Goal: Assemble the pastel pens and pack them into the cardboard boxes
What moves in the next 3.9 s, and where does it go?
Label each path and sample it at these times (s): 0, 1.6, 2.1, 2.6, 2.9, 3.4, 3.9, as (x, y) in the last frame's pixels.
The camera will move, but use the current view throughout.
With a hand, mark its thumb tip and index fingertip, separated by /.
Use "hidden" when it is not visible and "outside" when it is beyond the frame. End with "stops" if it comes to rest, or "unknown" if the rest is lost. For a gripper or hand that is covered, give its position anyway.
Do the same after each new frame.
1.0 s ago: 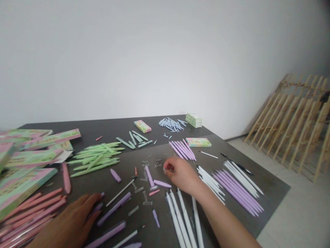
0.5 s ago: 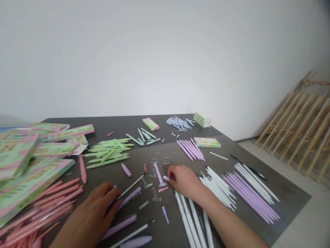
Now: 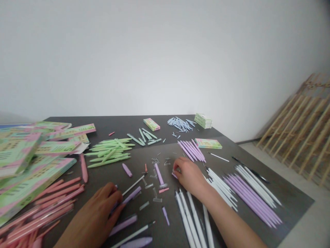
purple tapered pen section: (176, 176) (179, 183) stops
purple tapered pen section: hidden hidden (105, 195) (89, 206) (94, 202) (103, 196) (103, 196)
right hand: (176, 173)/(175, 173) (146, 207)/(147, 204) (154, 203)/(147, 209) unknown

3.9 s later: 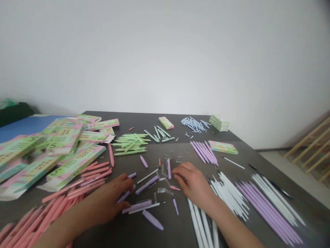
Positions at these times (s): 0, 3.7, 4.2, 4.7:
purple tapered pen section: (153, 220) (143, 229) (140, 233) (135, 237)
purple pen barrel: (125, 196) (122, 204) hidden hidden
left hand: (125, 204)/(132, 195) (111, 211)/(111, 216) unknown
right hand: (177, 176)/(172, 177) (149, 240)/(148, 228) outside (146, 241)/(144, 240)

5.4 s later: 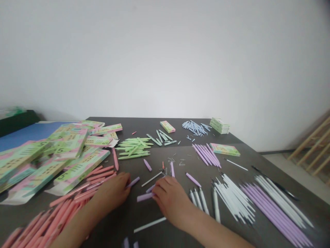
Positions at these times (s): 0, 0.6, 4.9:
purple pen barrel: (146, 196) (161, 193) hidden
right hand: (154, 196)/(154, 194) (161, 183)/(156, 182) (171, 131)/(173, 128)

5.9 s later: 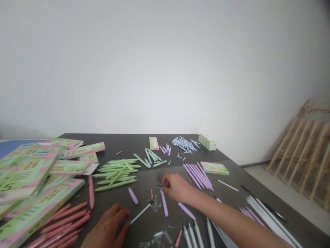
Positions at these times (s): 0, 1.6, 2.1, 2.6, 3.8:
right hand: (165, 188)/(163, 185) (172, 145)/(174, 144) (171, 147)/(173, 146) (169, 147)/(170, 145) (180, 192)/(176, 190)

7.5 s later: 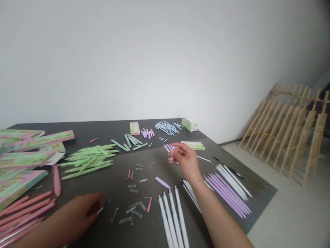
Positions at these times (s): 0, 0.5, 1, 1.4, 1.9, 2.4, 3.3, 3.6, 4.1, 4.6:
small purple pen plunger: (170, 150) (171, 150) (165, 152) (134, 189) (133, 190) (134, 190) (141, 193) (138, 197) (134, 197) (132, 195)
white ink refill: (101, 210) (101, 209) (102, 209) (102, 181) (111, 183) (112, 184) (102, 200) stops
clear plastic pen sleeve: hidden hidden hidden hidden hidden hidden (128, 213) (128, 209) (129, 200) (128, 195)
left hand: (93, 211)/(97, 216) (93, 215)/(104, 208) (96, 212)/(105, 208) (98, 177)/(96, 172) (107, 179)/(104, 177) (107, 178)/(102, 178) (124, 222)/(132, 218) (124, 216)/(131, 218) (127, 204)/(129, 209) (128, 200)/(127, 204)
right hand: (172, 150)/(172, 146) (172, 148)/(173, 144) (164, 155)/(164, 148) (133, 192)/(131, 191) (133, 193)/(128, 196) (139, 192)/(133, 194) (146, 192)/(142, 196) (143, 197)/(138, 201) (138, 196)/(133, 199) (138, 200)/(130, 200)

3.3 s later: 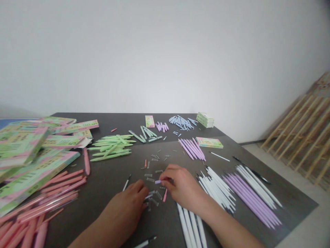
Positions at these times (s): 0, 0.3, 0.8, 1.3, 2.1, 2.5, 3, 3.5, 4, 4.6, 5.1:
small purple pen plunger: (158, 182) (155, 185) (152, 184) (151, 183) (159, 176) (155, 180) (154, 178) (155, 182) (153, 185) (158, 178) (156, 179)
clear plastic pen sleeve: (146, 198) (146, 194) (147, 187) (147, 182) (152, 181) (149, 183) (148, 179) (149, 184) (149, 187) (140, 204) (132, 219)
left hand: (142, 205)/(149, 203) (142, 200)/(148, 203) (147, 190)/(147, 195) (147, 186)/(146, 190) (154, 186)/(152, 189) (152, 186)/(152, 190) (149, 183)/(150, 184) (148, 189)/(154, 189) (145, 195)/(153, 191) (125, 216)/(129, 222) (133, 194)/(128, 200)
right hand: (163, 182)/(160, 185) (161, 186)/(156, 189) (157, 184)/(152, 186) (156, 188)/(149, 187) (158, 181)/(154, 177) (161, 180)/(151, 179) (162, 179)/(156, 182) (160, 182)/(153, 182) (158, 183)/(154, 186) (165, 175)/(161, 178) (162, 177)/(158, 181)

